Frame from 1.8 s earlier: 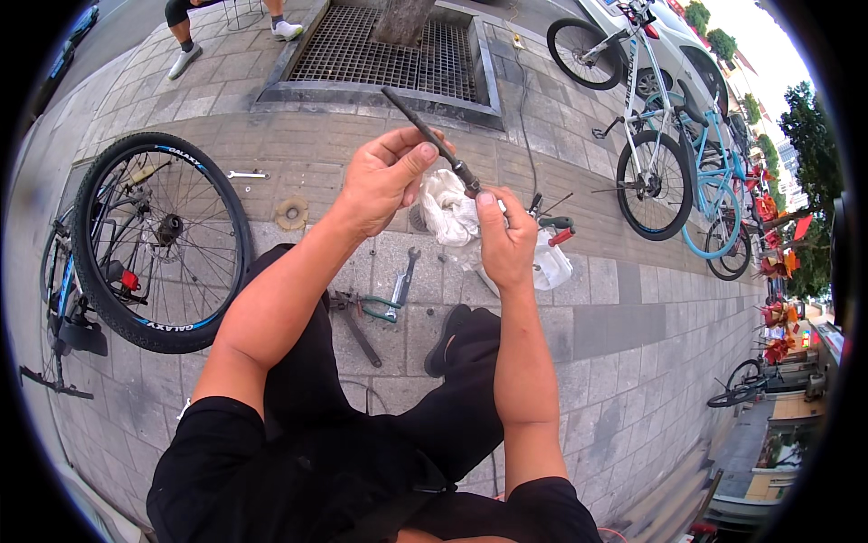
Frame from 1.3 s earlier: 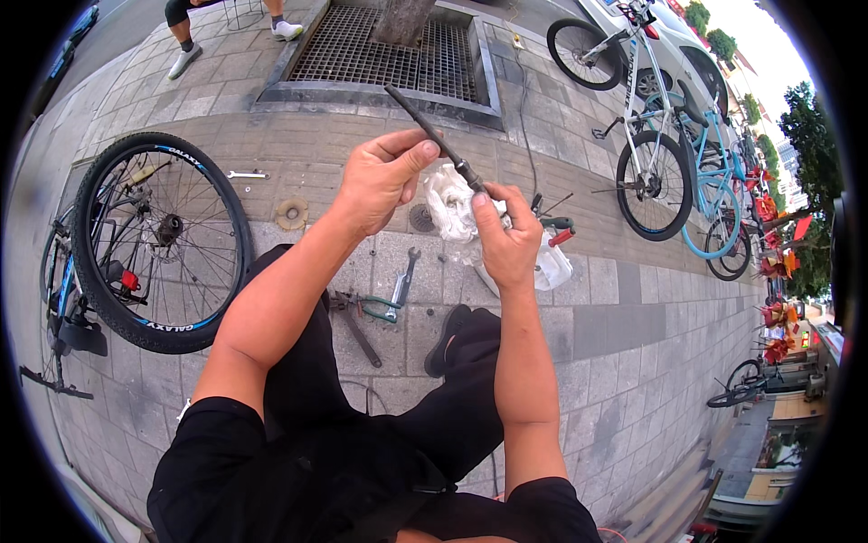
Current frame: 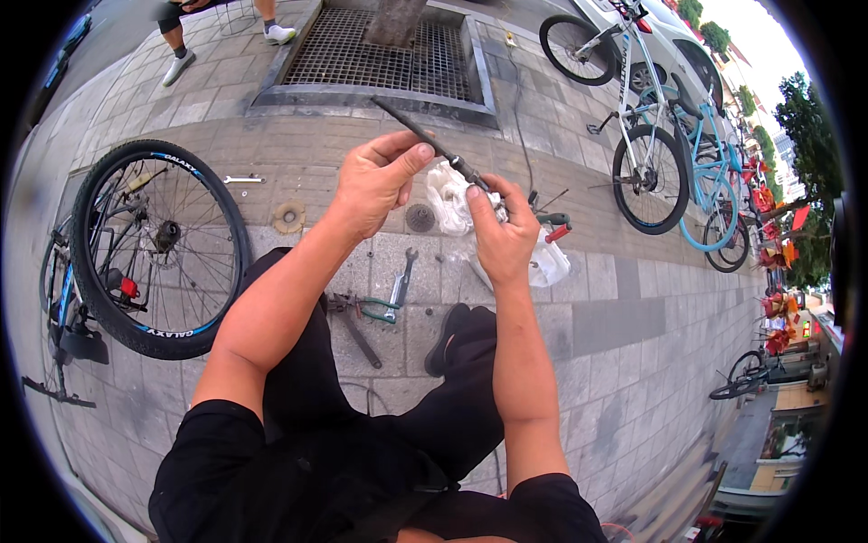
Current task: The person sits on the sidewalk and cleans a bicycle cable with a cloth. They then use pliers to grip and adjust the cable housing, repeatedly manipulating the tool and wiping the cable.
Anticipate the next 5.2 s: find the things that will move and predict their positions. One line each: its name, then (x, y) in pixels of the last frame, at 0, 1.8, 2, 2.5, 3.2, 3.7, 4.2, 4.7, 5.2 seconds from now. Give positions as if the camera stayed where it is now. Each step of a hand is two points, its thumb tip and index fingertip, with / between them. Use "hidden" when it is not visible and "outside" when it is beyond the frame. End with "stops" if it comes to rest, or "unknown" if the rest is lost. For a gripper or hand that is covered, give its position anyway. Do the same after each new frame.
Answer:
dark metal axle rod with nuts: (434, 144) (429, 139) (412, 170) (407, 161) (414, 157) stops
crumpled white cloth: (453, 198) (431, 205) (413, 269) (380, 366) stops
left hand: (427, 149)/(431, 141) (424, 134)/(431, 135) (390, 129)/(399, 141) (406, 153)/(417, 153) (417, 158)/(426, 159) (414, 159)/(424, 157) (410, 158)/(420, 153) (415, 161)/(425, 157) (419, 162)/(429, 158)
right hand: (473, 194)/(484, 181) (454, 186)/(466, 175) (414, 246)/(426, 241) (450, 229)/(430, 237) (459, 202)/(448, 202) (453, 201)/(448, 196) (449, 203)/(452, 196) (459, 201)/(442, 207) (467, 201)/(442, 216)

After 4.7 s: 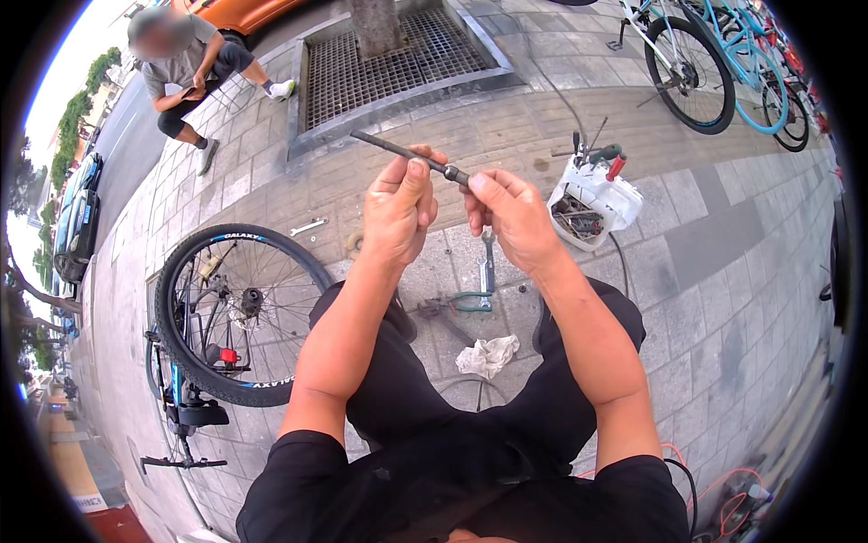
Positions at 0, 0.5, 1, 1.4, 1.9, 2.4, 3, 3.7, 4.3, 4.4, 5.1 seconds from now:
left hand: (416, 161)/(428, 152) (420, 160)/(433, 151) (417, 159)/(434, 153) (417, 161)/(428, 158) (400, 158)/(414, 155) (412, 161)/(424, 154) (434, 155)/(444, 157) (431, 155)/(441, 160) (428, 158)/(440, 158) (432, 158)/(442, 162) (421, 159)/(432, 150)
right hand: (477, 181)/(467, 192) (485, 177)/(469, 201) (479, 186)/(474, 196) (462, 201)/(474, 179) (455, 201)/(460, 203) (482, 178)/(463, 216) (474, 195)/(487, 186) (471, 201)/(481, 184) (472, 200)/(473, 200) (472, 203)/(478, 189) (488, 176)/(467, 202)

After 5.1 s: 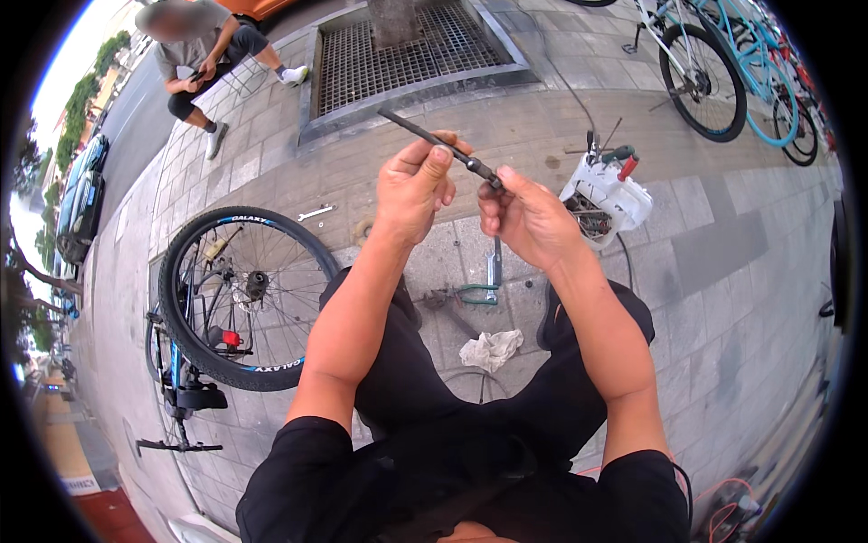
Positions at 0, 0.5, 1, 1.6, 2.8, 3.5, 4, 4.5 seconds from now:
dark metal axle rod with nuts: (441, 145) (447, 149) (443, 146) (451, 149) (450, 150) (449, 146) (452, 152) (456, 155)
right hand: (509, 167)/(486, 191) (489, 186)/(504, 159) (506, 169)/(487, 193) (507, 176)/(486, 198) (512, 173)/(482, 206) (491, 191)/(490, 191) (488, 195)/(497, 181) (510, 178)/(479, 214)

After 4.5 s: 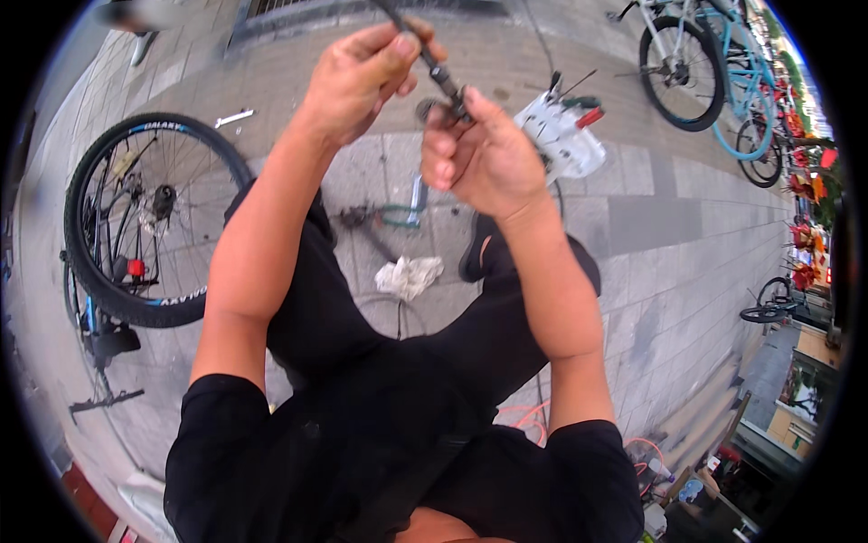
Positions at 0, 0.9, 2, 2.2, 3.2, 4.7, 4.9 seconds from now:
dark metal axle rod with nuts: (420, 49) (456, 100) (450, 91) (467, 69) (437, 63) (442, 61) (445, 61)
left hand: (410, 37)/(425, 37) (399, 23)/(422, 24) (424, 70)/(438, 67) (458, 69)/(466, 71) (439, 55)/(450, 59) (434, 45)/(443, 53) (436, 46)/(452, 51)
right hand: (479, 88)/(434, 120) (486, 90)/(440, 115) (497, 110)/(465, 136) (495, 119)/(482, 132) (478, 115)/(447, 138) (466, 110)/(465, 112) (493, 104)/(459, 127)

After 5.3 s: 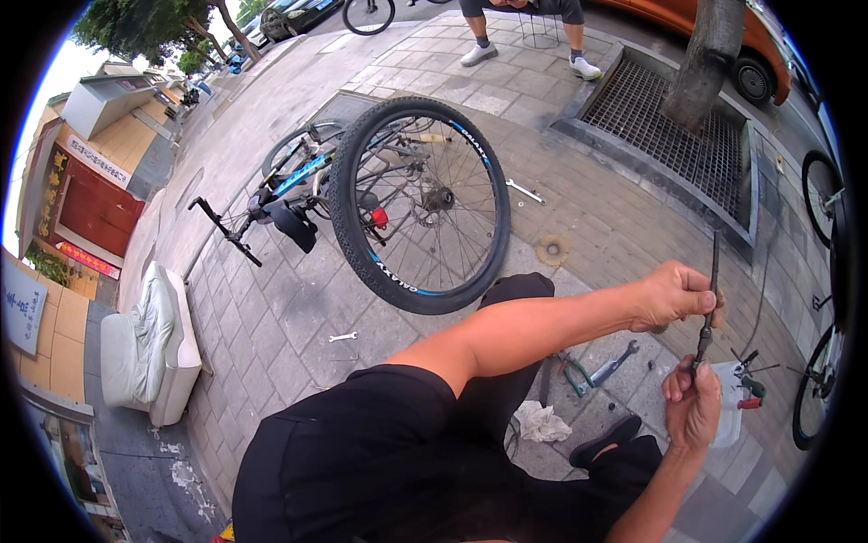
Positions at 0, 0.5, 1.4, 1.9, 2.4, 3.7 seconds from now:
dark metal axle rod with nuts: (711, 304) (694, 299) (703, 294) (701, 291) (687, 271) (722, 359)
left hand: (717, 300)/(717, 306) (702, 293)/(701, 300) (708, 294)/(709, 301) (704, 287)/(704, 296) (690, 270)/(693, 278) (607, 342)/(593, 342)
right hand: (709, 363)/(686, 365) (687, 348)/(696, 345) (696, 353)/(690, 355) (697, 348)/(678, 347) (695, 329)/(676, 332) (722, 374)/(703, 375)

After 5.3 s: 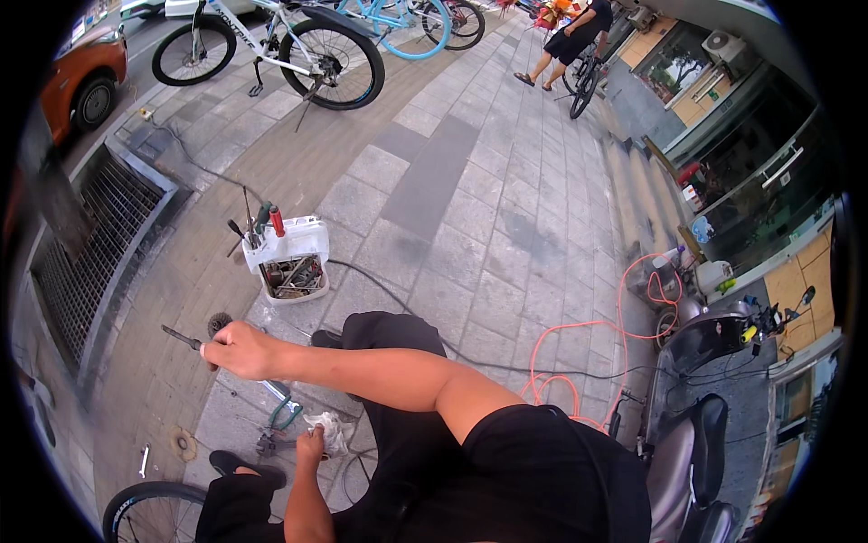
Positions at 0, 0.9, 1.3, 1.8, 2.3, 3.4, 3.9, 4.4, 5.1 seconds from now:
dark metal axle rod with nuts: (194, 343) (195, 361) (193, 364) (197, 374) (202, 380) (363, 456) (306, 478) (274, 470) (233, 336)
left hand: (321, 427)/(321, 436) (322, 439)/(318, 448) (319, 432)/(318, 447) (324, 441)/(321, 445) (321, 444)/(314, 442) (316, 422)/(308, 419) (319, 424)/(313, 425) (316, 435)/(307, 433) (326, 450)/(319, 449)
right hand: (208, 352)/(225, 371) (204, 367)/(222, 387) (204, 371)/(222, 390) (207, 378)/(224, 395) (213, 385)/(229, 401) (434, 456)/(428, 471) (360, 477)/(384, 485) (328, 468)/(343, 482) (276, 333)/(280, 352)

